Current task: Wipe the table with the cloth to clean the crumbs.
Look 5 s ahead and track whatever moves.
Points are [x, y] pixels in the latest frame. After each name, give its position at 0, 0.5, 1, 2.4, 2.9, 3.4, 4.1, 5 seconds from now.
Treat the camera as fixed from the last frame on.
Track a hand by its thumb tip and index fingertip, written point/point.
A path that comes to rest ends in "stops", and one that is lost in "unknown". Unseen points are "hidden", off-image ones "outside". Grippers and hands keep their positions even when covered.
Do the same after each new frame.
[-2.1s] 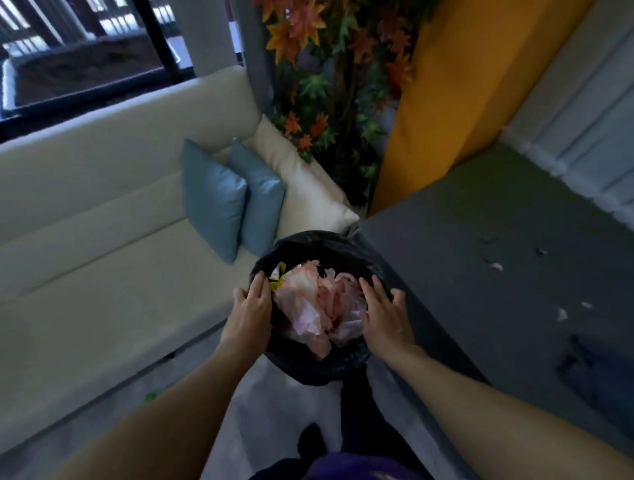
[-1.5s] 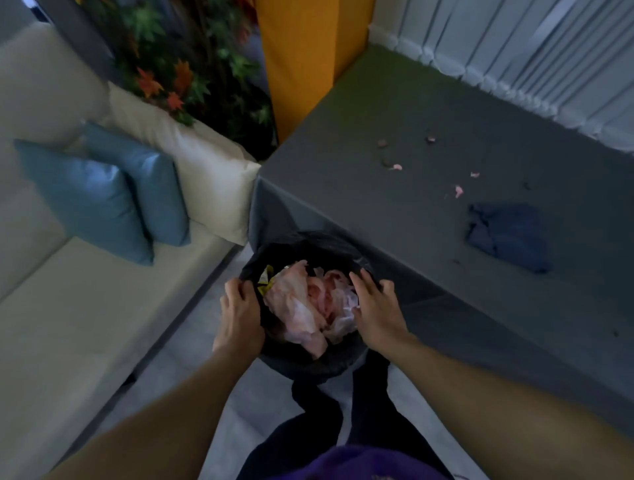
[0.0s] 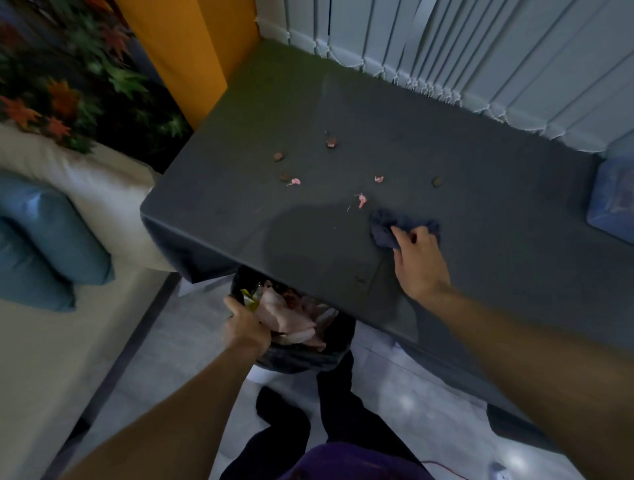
black-lined trash bin: [292, 322] [306, 319] [309, 318] [301, 317] [296, 321] [293, 318] [271, 304] [246, 289]
dark blue cloth: [401, 229] [386, 236] [453, 176] [311, 230] [281, 286] [289, 287] [300, 242] [291, 179]
pink food scrap: [362, 200] [362, 200] [362, 200] [303, 248] hidden hidden hidden hidden
left hand: [258, 326]/[237, 302] [278, 303]/[255, 296] [276, 312]/[261, 291] [266, 324]/[245, 296] [266, 325]/[239, 300] [261, 324]/[233, 300] [240, 312]/[216, 291] [210, 286]/[190, 264]
right hand: [395, 249]/[398, 230] [386, 251]/[388, 236] [456, 182]/[459, 176] [325, 241]/[313, 226] [296, 296]/[284, 279] [303, 290]/[288, 279] [313, 249]/[301, 232] [304, 182]/[298, 177]

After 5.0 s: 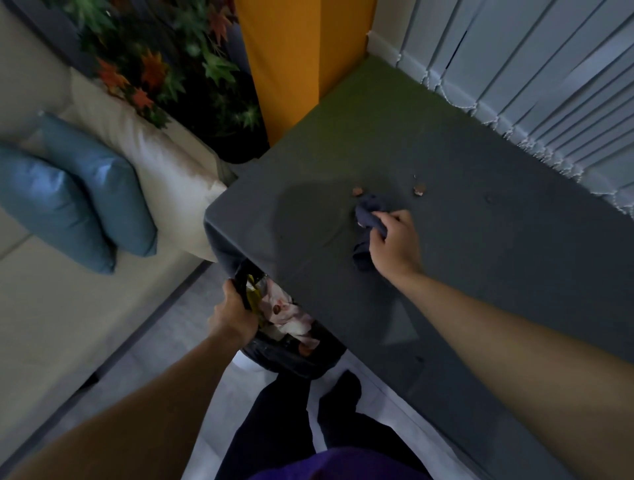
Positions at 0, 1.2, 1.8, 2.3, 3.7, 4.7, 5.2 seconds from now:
black-lined trash bin: [287, 325] [292, 333] [303, 344] [312, 350] [316, 348] [311, 344] [307, 341]
dark blue cloth: [369, 226] [318, 255] [313, 305] [362, 289] [486, 238] [462, 170] [452, 161]
left hand: [253, 313]/[238, 281] [254, 330]/[243, 301] [269, 344]/[251, 316] [281, 350]/[257, 324] [288, 329]/[273, 302] [277, 325]/[270, 294] [273, 320]/[267, 292]
right hand: [379, 229]/[373, 220] [338, 264]/[319, 252] [329, 309]/[313, 298] [382, 300]/[369, 283] [499, 241]/[493, 232] [477, 177]/[471, 165] [467, 179]/[455, 171]

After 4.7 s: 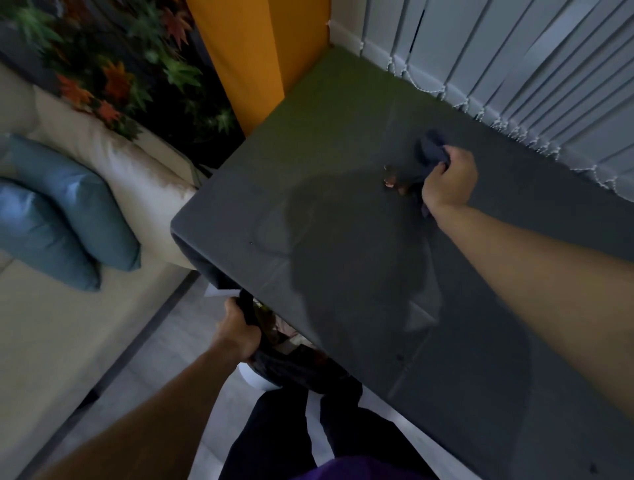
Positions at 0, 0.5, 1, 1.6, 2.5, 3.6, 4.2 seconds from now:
black-lined trash bin: [289, 351] [286, 349] [285, 348] [286, 360] [292, 370] [265, 348] [275, 353]
dark blue cloth: [432, 158] [420, 149] [356, 192] [348, 246] [309, 318] [270, 250] [272, 329]
brown shell crumb: [390, 182] [390, 182] [365, 221] [344, 291] hidden hidden hidden
left hand: [252, 335]/[245, 303] [248, 330]/[243, 301] [249, 333]/[241, 301] [243, 367]/[233, 333] [250, 379]/[233, 346] [218, 352]/[210, 322] [233, 363]/[218, 331]
right hand: [447, 164]/[441, 153] [437, 168]/[424, 160] [375, 205]/[361, 196] [377, 249]/[358, 237] [335, 321]/[322, 301] [295, 263]/[285, 250] [289, 315]/[275, 313]

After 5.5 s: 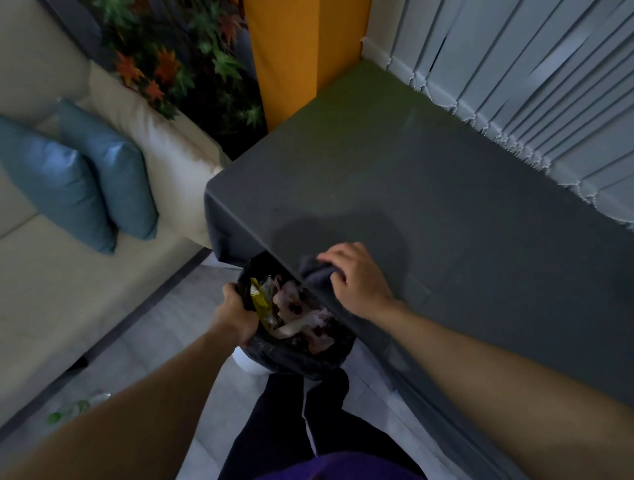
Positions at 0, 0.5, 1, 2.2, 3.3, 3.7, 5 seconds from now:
black-lined trash bin: [294, 317] [263, 290] [251, 273] [267, 305] [118, 307] [125, 303] [175, 311]
dark blue cloth: [318, 272] [321, 206] [288, 201] [406, 217] stops
left hand: [258, 314]/[244, 290] [223, 290]/[214, 265] [209, 272]/[206, 246] [223, 328]/[211, 306] [70, 363]/[40, 325] [88, 356]/[65, 326] [162, 349]/[139, 332]
right hand: [339, 269]/[323, 256] [328, 212]/[329, 194] [300, 206]/[293, 196] [326, 216]/[322, 201] [174, 303]/[167, 263] [172, 298]/[158, 266] [203, 311]/[194, 289]

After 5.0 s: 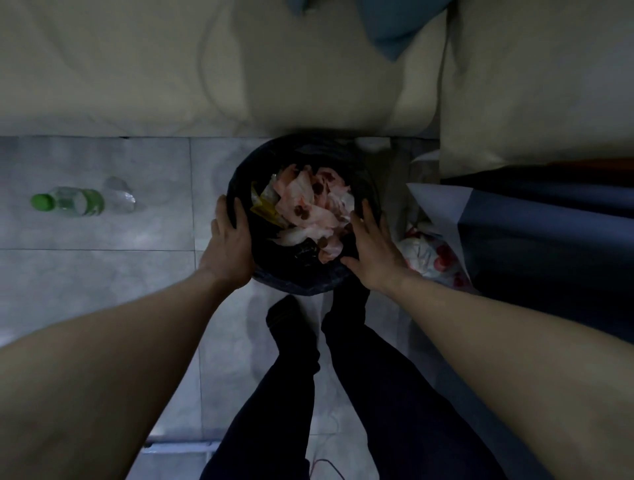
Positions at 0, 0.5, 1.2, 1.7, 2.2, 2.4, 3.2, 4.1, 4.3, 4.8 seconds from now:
black-lined trash bin: [304, 213] [331, 227] stops
left hand: [248, 253]/[235, 199] [281, 174]/[268, 123] unknown
right hand: [342, 256]/[354, 207] [366, 187]/[395, 144] unknown

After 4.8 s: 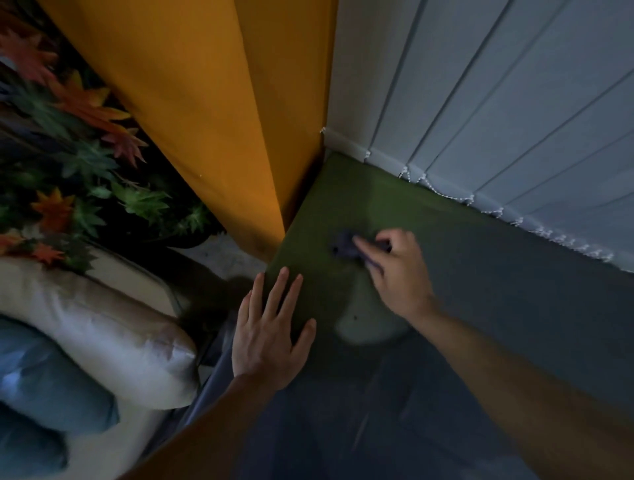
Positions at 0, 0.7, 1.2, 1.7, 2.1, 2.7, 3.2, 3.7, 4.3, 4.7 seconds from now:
dark blue cloth: [355, 247] [316, 276] [295, 302] [259, 349] [256, 389] [274, 457] [340, 365] [348, 356] [383, 274] [385, 239]
left hand: [312, 319]/[295, 276] [305, 316]/[281, 270] [294, 404]/[232, 348] [283, 451]/[193, 407] [282, 463]/[196, 409] [217, 430]/[201, 386] [255, 391]/[241, 346] [300, 336]/[287, 296] [329, 292]/[317, 256] [330, 291]/[318, 255]
right hand: [368, 255]/[358, 236] [327, 292]/[315, 271] [307, 310]/[295, 290] [274, 354]/[261, 334] [269, 393]/[254, 375] [290, 474]/[271, 457] [351, 379]/[337, 358] [359, 380]/[342, 356] [393, 287]/[385, 264] [398, 252]/[389, 230]

